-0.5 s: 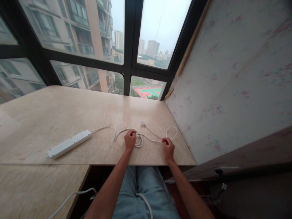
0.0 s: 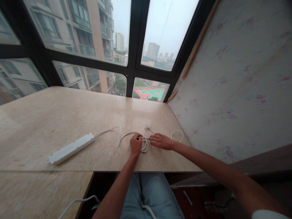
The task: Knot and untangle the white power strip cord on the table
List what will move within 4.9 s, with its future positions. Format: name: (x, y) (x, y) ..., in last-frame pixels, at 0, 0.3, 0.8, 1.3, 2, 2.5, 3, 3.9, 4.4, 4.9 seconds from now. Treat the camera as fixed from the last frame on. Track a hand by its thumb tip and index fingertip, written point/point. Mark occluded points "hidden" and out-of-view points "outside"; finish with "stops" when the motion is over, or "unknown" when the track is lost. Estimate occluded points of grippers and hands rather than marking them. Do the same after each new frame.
white power strip cord with plug: (145, 142) (145, 141) (144, 141) (145, 139) (155, 132) (154, 129) (144, 134) (142, 141) (143, 144) (144, 147)
left hand: (140, 137)/(142, 137) (139, 136)/(142, 136) (139, 137)/(142, 137) (139, 136)/(141, 137) (151, 140)/(152, 135) (159, 129)/(160, 131) (146, 131)/(143, 130) (142, 139)/(145, 139) (141, 140)/(143, 141) (141, 140)/(142, 142)
right hand: (155, 143)/(151, 145) (155, 136)/(152, 138) (158, 133)/(159, 134) (161, 129)/(164, 131) (185, 124)/(185, 128) (184, 121)/(183, 125) (167, 135)/(165, 137) (167, 150)/(164, 147) (196, 149)/(194, 145) (193, 146)/(184, 142)

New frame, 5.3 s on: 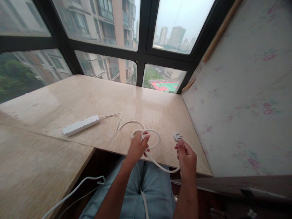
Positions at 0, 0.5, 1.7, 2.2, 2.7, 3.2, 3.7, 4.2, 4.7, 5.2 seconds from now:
white power strip cord with plug: (145, 137) (145, 142) (148, 135) (146, 132) (147, 133) (139, 126) (138, 130) (136, 127) (139, 129) (144, 131)
left hand: (149, 135)/(148, 133) (154, 146)/(156, 144) (148, 138)/(150, 138) (143, 136)/(147, 134) (146, 135)/(148, 136) (131, 126)/(135, 135) (138, 129)/(142, 133) (140, 128)/(141, 130) (149, 131)/(147, 131) (156, 137)/(154, 136)
right hand: (178, 141)/(174, 143) (163, 149)/(159, 146) (172, 136)/(162, 131) (169, 135)/(170, 131) (170, 138)/(171, 129) (156, 143)/(153, 134) (159, 136)/(156, 135) (157, 137)/(154, 130) (156, 138)/(152, 134) (170, 137)/(162, 134)

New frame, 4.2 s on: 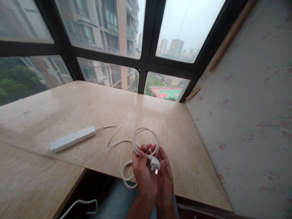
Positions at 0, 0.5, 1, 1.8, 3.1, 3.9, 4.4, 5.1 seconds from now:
white power strip cord with plug: (138, 146) (141, 147) (147, 149) (149, 161) (149, 170) (159, 155) (168, 156) (157, 152)
left hand: (142, 148)/(143, 150) (153, 151)/(150, 150) (162, 159)/(159, 157) (156, 153)/(155, 153) (148, 148)/(147, 158) (143, 147)/(140, 143) (168, 157)/(162, 148) (105, 134)/(100, 135)
right hand: (164, 161)/(159, 149) (162, 160)/(157, 153) (180, 160)/(168, 153) (176, 154)/(167, 151) (160, 153)/(155, 148) (184, 141)/(189, 135) (211, 145)/(222, 140) (227, 152)/(233, 144)

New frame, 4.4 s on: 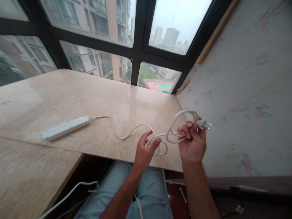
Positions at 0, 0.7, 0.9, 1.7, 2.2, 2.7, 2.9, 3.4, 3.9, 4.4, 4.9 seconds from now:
white power strip cord with plug: (157, 136) (148, 135) (147, 137) (137, 156) (136, 153) (146, 152) (142, 145) (141, 139) (143, 140) (144, 147) (143, 146)
left hand: (158, 138)/(153, 132) (99, 122)/(95, 122) (97, 123)/(93, 121) (113, 119)/(108, 116) (142, 168)/(138, 164) (150, 135)/(155, 141) (144, 127)/(145, 137) (138, 129)/(142, 127) (145, 134)/(148, 128) (147, 138)/(152, 144) (147, 138)/(148, 141)
right hand: (191, 124)/(199, 120) (204, 132)/(210, 126) (199, 135)/(203, 129) (179, 138)/(179, 132) (179, 136)/(180, 132) (169, 142)/(168, 136) (169, 142)/(166, 134) (164, 140)/(166, 135) (167, 139)/(165, 131) (161, 141)/(157, 135) (157, 141)/(155, 137)

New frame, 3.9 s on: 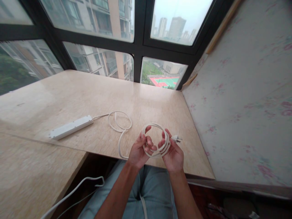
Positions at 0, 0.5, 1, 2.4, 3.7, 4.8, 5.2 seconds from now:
white power strip cord with plug: (145, 140) (145, 147) (145, 146) (143, 153) (137, 145) (124, 125) (128, 112)
left hand: (146, 134)/(150, 127) (148, 139)/(153, 145) (149, 138)/(150, 140) (151, 151)/(152, 156) (139, 139)/(139, 147) (118, 115)/(108, 128) (112, 90)/(106, 104)
right hand: (170, 139)/(168, 131) (164, 141)/(160, 135) (159, 141)/(158, 137) (151, 152)/(153, 153) (158, 137)/(158, 131) (148, 117)/(149, 118) (173, 115)/(167, 121)

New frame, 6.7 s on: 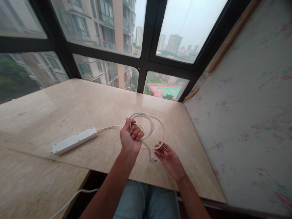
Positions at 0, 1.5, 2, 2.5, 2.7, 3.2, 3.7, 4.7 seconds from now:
white power strip cord with plug: (146, 130) (138, 141) (135, 143) (138, 141) (137, 139) (145, 145) (147, 146) (151, 157)
left hand: (129, 117)/(134, 122) (125, 139)/(128, 139) (101, 135)/(105, 136) (119, 140)/(112, 130) (156, 156)/(155, 145) (165, 166)/(165, 156) (167, 146)/(163, 147) (175, 150)/(173, 145)
right hand: (165, 152)/(161, 144) (227, 168)/(218, 154) (218, 155)/(223, 156) (198, 164)/(197, 160) (197, 161)/(192, 164) (241, 170)/(231, 176) (229, 169)/(230, 169) (184, 165)/(182, 163)

